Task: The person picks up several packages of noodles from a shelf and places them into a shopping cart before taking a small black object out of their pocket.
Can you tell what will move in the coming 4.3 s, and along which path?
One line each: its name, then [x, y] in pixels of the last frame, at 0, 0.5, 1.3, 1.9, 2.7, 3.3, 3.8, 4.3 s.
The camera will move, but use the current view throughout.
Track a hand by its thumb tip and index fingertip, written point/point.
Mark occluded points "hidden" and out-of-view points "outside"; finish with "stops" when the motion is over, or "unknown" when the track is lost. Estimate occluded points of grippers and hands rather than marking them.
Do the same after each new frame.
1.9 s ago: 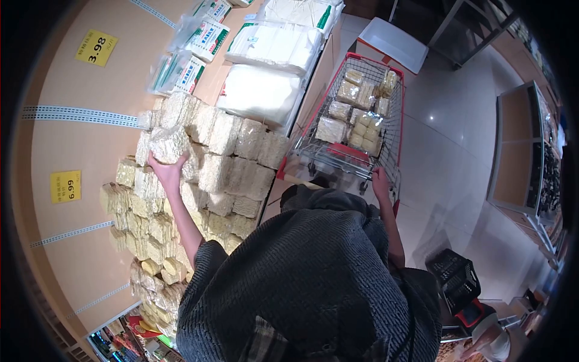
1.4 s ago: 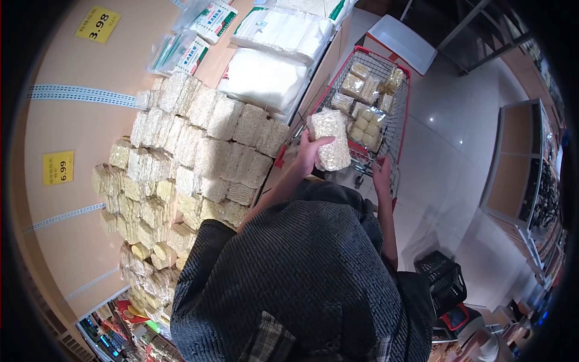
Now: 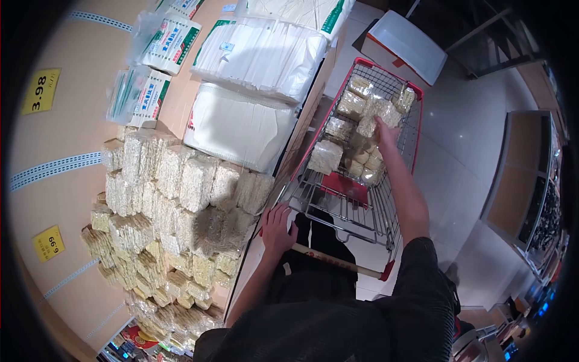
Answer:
red-trimmed wire shopping cart: [357, 154] [346, 140] [361, 153] [343, 201] [315, 264] [303, 306] [297, 321] [284, 332]
pale rectangular noodle pack: [379, 118] [378, 104] [278, 332] stops
left hand: [293, 223]/[290, 211] [287, 222]/[289, 212] [293, 229]/[293, 220] [293, 254]/[289, 240] [272, 295]/[269, 281] [272, 325]/[268, 316] [273, 337]/[269, 330] [266, 343]/[261, 337]
right hand: [376, 115]/[393, 122] [368, 104]/[392, 112] [369, 217]/[375, 212] [365, 243]/[367, 237] [337, 282]/[342, 277] [326, 314]/[329, 311] [323, 328]/[325, 327] [312, 340]/[313, 338]

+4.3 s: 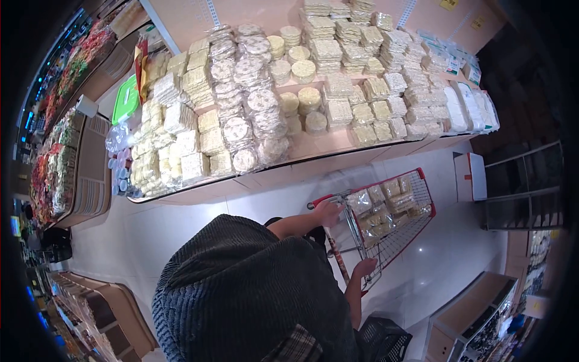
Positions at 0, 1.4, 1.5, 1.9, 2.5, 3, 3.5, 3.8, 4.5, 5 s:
red-trimmed wire shopping cart: [380, 217] [299, 252] [295, 254] [281, 258] [290, 247] [289, 244] [284, 246] [283, 239] [280, 238] [232, 239]
white square noodle pack: [194, 167] [194, 167] [194, 167] [194, 167] [194, 167] [194, 167] [189, 155] [190, 183] [196, 206] [211, 230]
left hand: [335, 222]/[342, 207] [240, 247]/[253, 233] [236, 249]/[249, 234] [224, 256]/[234, 243] [223, 226]/[221, 211] [205, 170]/[180, 154] [200, 168]/[176, 154] [177, 175]/[193, 174] [182, 195]/[205, 199] [217, 236]/[218, 213]
right hand: [373, 259]/[371, 260] [293, 287]/[291, 288] [289, 288]/[288, 289] [278, 292]/[278, 293] [277, 291]/[277, 292] [276, 289]/[275, 290] [268, 288]/[267, 288] [267, 284]/[267, 286] [262, 277]/[269, 278] [199, 240]/[224, 236]

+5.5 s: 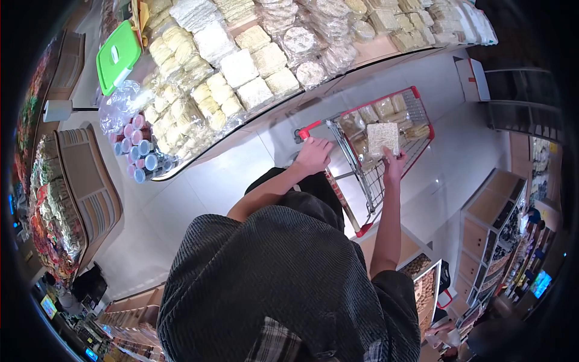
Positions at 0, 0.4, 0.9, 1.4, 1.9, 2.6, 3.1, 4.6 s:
red-trimmed wire shopping cart: [378, 143] [381, 131] [382, 130] [377, 141] [374, 143] [378, 145] [379, 146] [387, 140]
white square noodle pack: [383, 140] [354, 131] [350, 129] [355, 125] stops
left hand: [328, 157]/[330, 146] [325, 157]/[329, 148] [325, 156]/[329, 148] [326, 157]/[326, 149] [327, 158]/[326, 149] [333, 159]/[332, 149] [332, 158]/[334, 145] [267, 115]/[251, 103]
right hand: [384, 148]/[397, 147] [363, 134]/[371, 128] [359, 135]/[365, 131] [367, 168]/[364, 166] [368, 168]/[363, 166] [372, 169]/[367, 169] stops

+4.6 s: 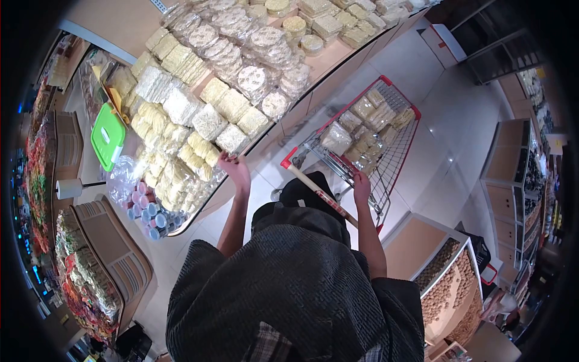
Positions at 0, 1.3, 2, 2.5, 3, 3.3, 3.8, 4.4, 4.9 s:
red-trimmed wire shopping cart: [364, 140] [384, 115] [399, 87] [401, 73] [406, 55] [410, 50] [415, 47] stops
left hand: [242, 156]/[225, 151] [334, 148]/[338, 131] [364, 109]/[365, 96] [371, 91]/[373, 82] [382, 71]/[383, 63] [388, 63]/[388, 55] [395, 57]/[393, 48] [344, 6]/outside [328, 7]/outside
right hand: [357, 175]/[355, 174] [373, 168]/[374, 169] [398, 130]/[398, 134] [407, 109]/[408, 114] [415, 89]/[415, 93] [418, 81]/[418, 86] [425, 71]/[424, 75] stops

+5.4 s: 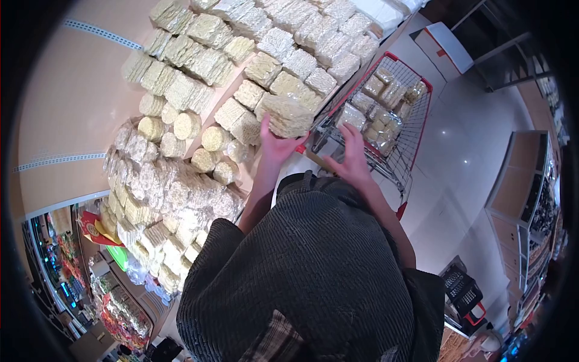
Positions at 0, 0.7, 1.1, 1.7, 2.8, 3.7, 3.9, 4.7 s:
red-trimmed wire shopping cart: [382, 116] [382, 116] [382, 116] [382, 116] [392, 108] [395, 100] [394, 98] [387, 93]
yellowish square noodle pack: [287, 116] [347, 134] [325, 136] [353, 145] [387, 140] [382, 100] [377, 87] [375, 89]
left hand: [271, 114]/[288, 106] [327, 127]/[337, 125] [317, 133]/[317, 127] [351, 142]/[345, 134] [326, 134]/[325, 118] [327, 130]/[325, 115] stops
right hand: [327, 156]/[341, 126] [358, 148]/[365, 138] [342, 146]/[347, 138] [360, 157]/[365, 151] [394, 140]/[390, 142] [390, 95]/[383, 100] [387, 83]/[377, 87] [374, 82]/[372, 84]

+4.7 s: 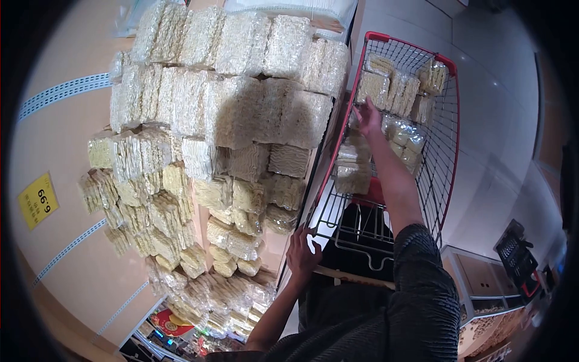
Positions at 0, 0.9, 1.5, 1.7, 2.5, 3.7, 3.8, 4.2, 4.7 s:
red-trimmed wire shopping cart: [389, 140] [389, 187] [374, 210] [371, 230] [352, 289] [341, 310] [340, 316] [342, 322] [338, 329]
yellowish square noodle pack: [373, 90] [371, 117] stops
left hand: [313, 242]/[308, 228] [313, 249]/[305, 238] [311, 263]/[303, 254] [308, 275]/[304, 268] [310, 317]/[305, 311] [306, 334]/[303, 330] [306, 335]/[302, 331] [304, 335]/[301, 332] [305, 342]/[303, 340]
right hand: [367, 97]/[364, 101] [391, 254]/[395, 249] [387, 259]/[392, 253] [382, 272]/[387, 264] [363, 311]/[368, 303] [357, 315]/[362, 312] [351, 323]/[356, 319] [349, 325]/[352, 323] [345, 331]/[352, 327]

